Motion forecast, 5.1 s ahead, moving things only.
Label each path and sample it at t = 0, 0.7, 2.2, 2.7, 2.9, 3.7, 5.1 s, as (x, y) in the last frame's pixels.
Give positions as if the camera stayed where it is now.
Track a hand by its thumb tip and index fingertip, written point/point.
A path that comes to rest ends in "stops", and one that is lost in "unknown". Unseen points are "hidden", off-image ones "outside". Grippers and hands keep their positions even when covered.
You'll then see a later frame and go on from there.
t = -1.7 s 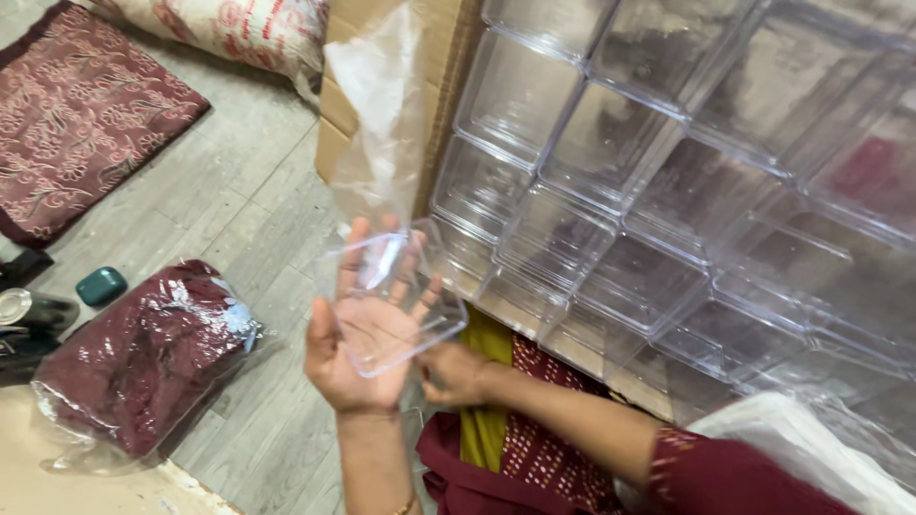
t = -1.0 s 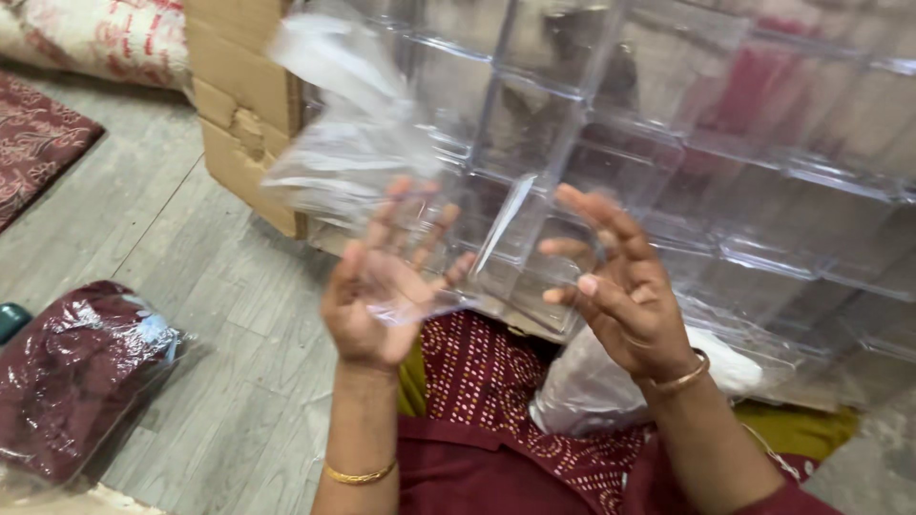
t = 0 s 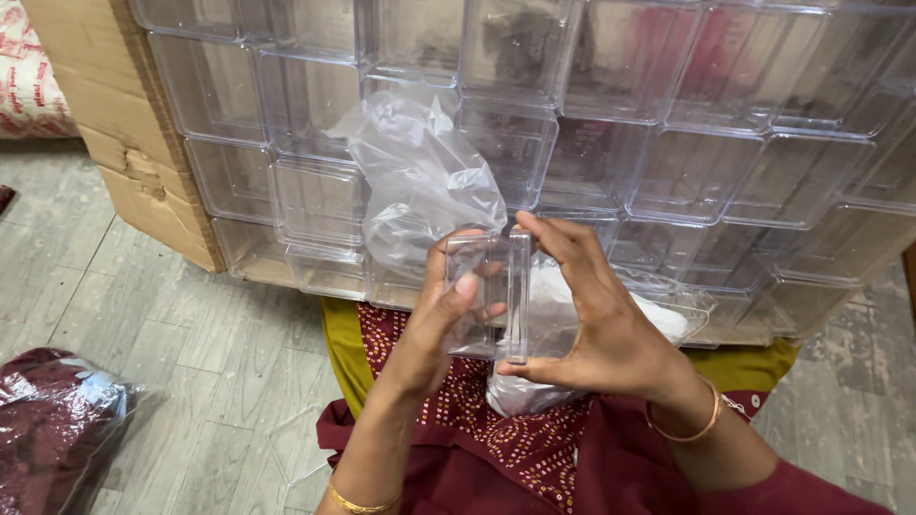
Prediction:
clear plastic box: (479, 296) (485, 300) (892, 47) hidden hidden hidden hidden
clear plastic lid: (518, 296) (514, 301) outside hidden hidden hidden hidden
clear plastic box: hidden hidden hidden hidden hidden (364, 350) (444, 302)
thin translucent plastic bag: (418, 172) (425, 182) (382, 175) (191, 144) (40, 284) (287, 237) (372, 227)
left hand: (464, 282)/(472, 233) (469, 282)/(483, 236) (421, 254)/(431, 214) (185, 267)/(141, 214) (203, 299)/(109, 265) (297, 358)/(349, 256) (394, 270)/(458, 242)
right hand: (500, 380)/(524, 214) (504, 383)/(518, 229) outside unknown

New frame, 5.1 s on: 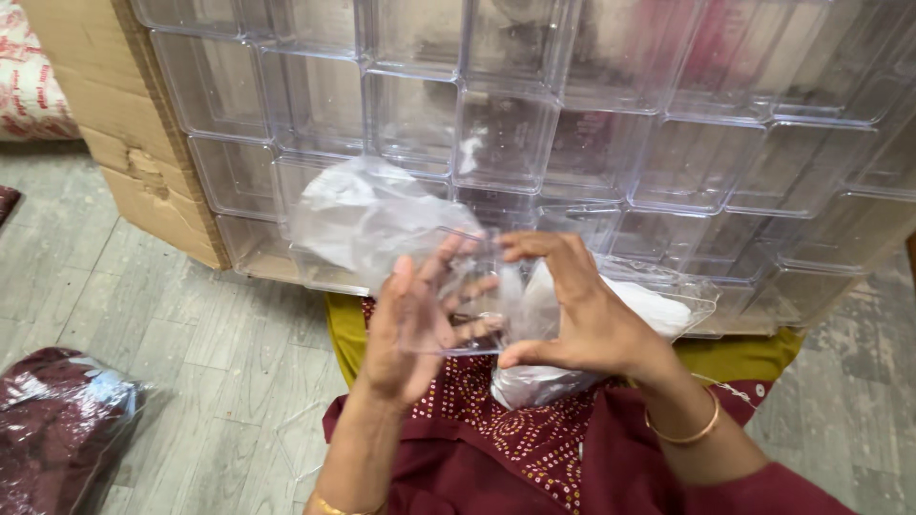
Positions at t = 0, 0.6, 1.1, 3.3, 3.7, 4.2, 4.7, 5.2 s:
clear plastic box: (448, 296) (489, 294) (491, 293) (619, 20) (763, 77) (837, 126) (822, 182) (773, 199)
clear plastic lid: (510, 293) (526, 298) (518, 294) (656, 25) (812, 54) (885, 120) (872, 178) (808, 198)
thin translucent plastic bag: (375, 222) (399, 218) (392, 217) (268, 202) outside (507, 3) (589, 99) (571, 96)
left hand: (398, 264)/(461, 236) (462, 258)/(502, 245) (469, 258)/(503, 243) (350, 204)/(339, 156) (561, 97)/(503, 119) (569, 116)/(570, 112) (566, 214)/(566, 207) (569, 211)/(577, 197)
right hand: (504, 354)/(510, 246) (518, 377)/(535, 217) (511, 379)/(526, 223) (580, 69)/outside (726, 147)/outside (775, 198)/outside (788, 244)/outside (740, 257)/(846, 168)

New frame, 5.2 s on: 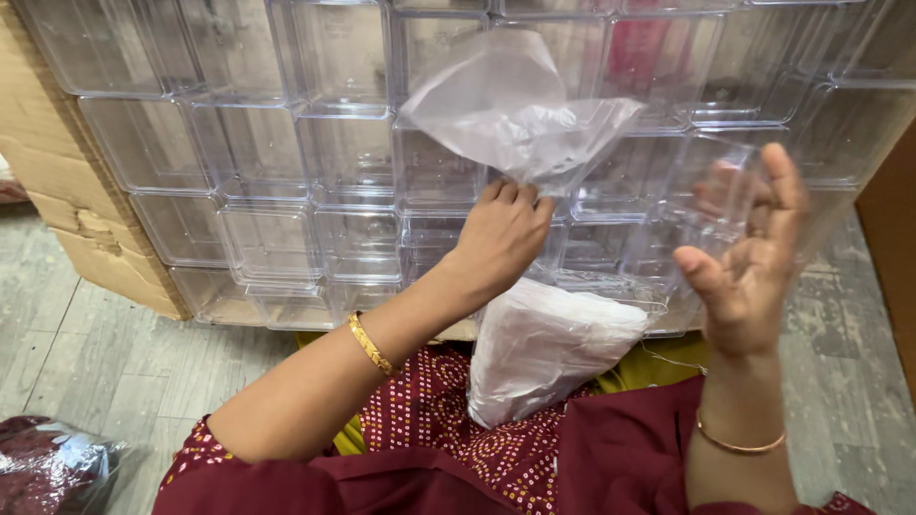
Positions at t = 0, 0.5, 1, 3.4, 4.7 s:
clear plastic box: (706, 200) (681, 233) (433, 351) hidden hidden
clear plastic lid: (737, 197) (721, 226) (474, 349) hidden hidden
clear plastic box: hidden hidden (271, 174) outside (357, 369)
thin translucent plastic bag: (515, 114) (524, 120) (171, 76) hidden (287, 302)
left hand: (528, 225)/(535, 211) (525, 228)/(531, 221) (111, 168)/(143, 160) outside (250, 337)/(363, 280)
right hand: (680, 260)/(769, 164) (665, 274)/(756, 180) (426, 400)/(446, 309) (369, 274)/(333, 246) (501, 326)/(476, 295)

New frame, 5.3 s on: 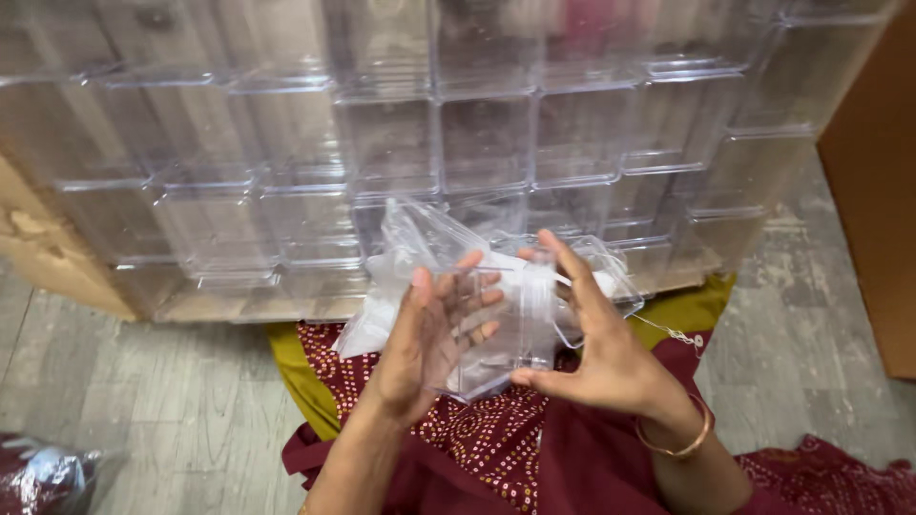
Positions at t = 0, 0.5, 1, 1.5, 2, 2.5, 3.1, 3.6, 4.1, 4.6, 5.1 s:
clear plastic box: (484, 329) (505, 327) (505, 331) (529, 39) hidden hidden hidden hidden hidden hidden hidden
clear plastic lid: (535, 318) (546, 326) (531, 332) (578, 41) hidden hidden hidden hidden hidden hidden hidden
clear plastic box: (594, 293) (594, 293) (594, 293) (594, 293) (594, 293) (594, 293) (647, 286) (636, 289) (692, 302) (498, 388) (519, 311)
thin translucent plastic bag: (408, 272) (426, 270) (438, 266) (405, 259) (402, 277) (392, 278) (396, 267) (407, 265) (433, 272) (469, 263) (477, 269)
left hand: (416, 274)/(479, 258) (467, 266)/(502, 254) (479, 267)/(510, 257) (407, 277)/(413, 237) (375, 305)/(386, 285) (391, 311)/(389, 284) (399, 290)/(395, 258) (428, 293)/(434, 265) (478, 312)/(489, 288) (442, 293)/(460, 228) (464, 272)/(517, 249)
right hand: (512, 385)/(544, 237) (520, 398)/(550, 245) (514, 410)/(541, 259) (498, 158)/outside unknown

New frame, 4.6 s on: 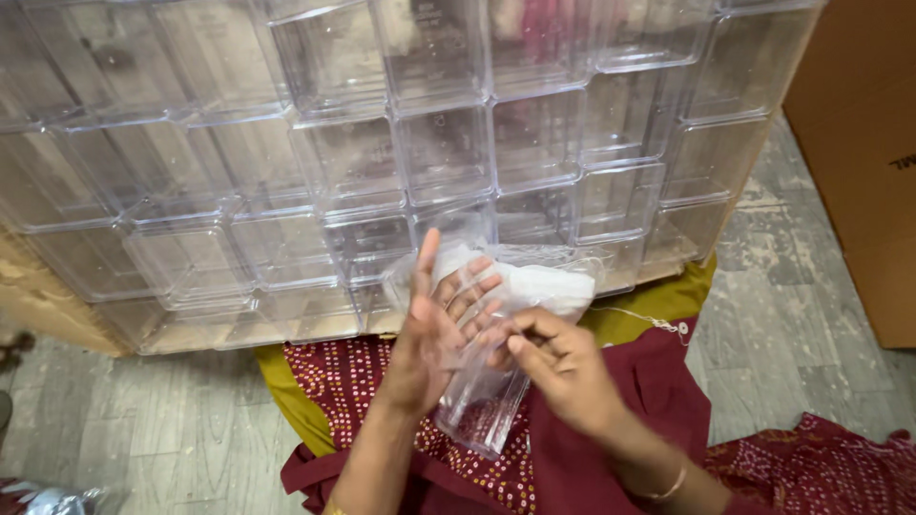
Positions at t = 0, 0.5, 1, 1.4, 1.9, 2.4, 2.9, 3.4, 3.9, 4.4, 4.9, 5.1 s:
clear plastic box: (484, 393) (494, 315) (503, 318) (510, 323) (501, 344) (538, 235) (519, 227) (519, 227) (519, 227) hidden hidden hidden
thin translucent plastic bag: (444, 272) (452, 277) (447, 283) (444, 287) (436, 307) (418, 313) (503, 379) (528, 322) (606, 316) (618, 283) (560, 247) (533, 312)
left hand: (415, 304)/(435, 237) (436, 282)/(492, 253) (472, 277)/(506, 256) (481, 276)/(515, 254) (469, 297)/(498, 269) (439, 362)/(460, 347) (480, 319)/(503, 322) (453, 266)/(474, 260) (477, 257)/(469, 243) (478, 210)/(491, 203) (478, 172)/(480, 158) (529, 137)/(522, 128)
right hand: (521, 340)/(506, 331) (520, 359)/(535, 305) (540, 395)/(547, 243) (529, 395)/(538, 251) (517, 410)/(529, 262) (492, 251)/(571, 173) (578, 372)/(558, 345) (569, 339)/(562, 282) (632, 249)/(619, 245) (594, 209)/(594, 192) (537, 245)/(525, 202) (534, 268)/(503, 246)

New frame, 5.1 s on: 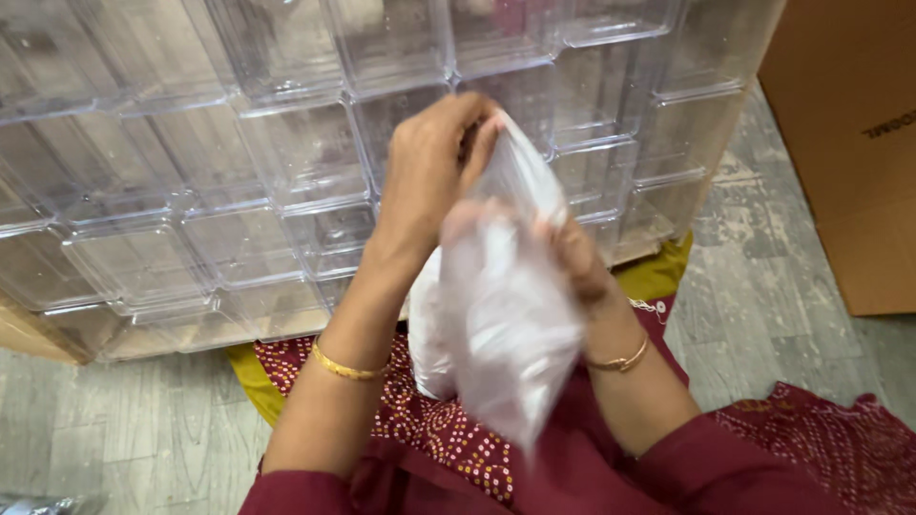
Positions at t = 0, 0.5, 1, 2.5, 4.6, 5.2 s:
thin translucent plastic bag: (508, 300) (750, 263) hidden hidden hidden hidden
thin translucent plastic bag: hidden hidden hidden (505, 278) (347, 66) (399, 139)
left hand: (497, 118)/(489, 109) (496, 278)/(493, 252) (476, 275)/(487, 260) (495, 249)/(498, 241) outside (327, 7)/(318, 13)
right hand: (507, 255)/(476, 233) (820, 261)/(804, 272) (771, 131)/(766, 121) (534, 248)/(526, 239) outside (455, 60)/(418, 62)

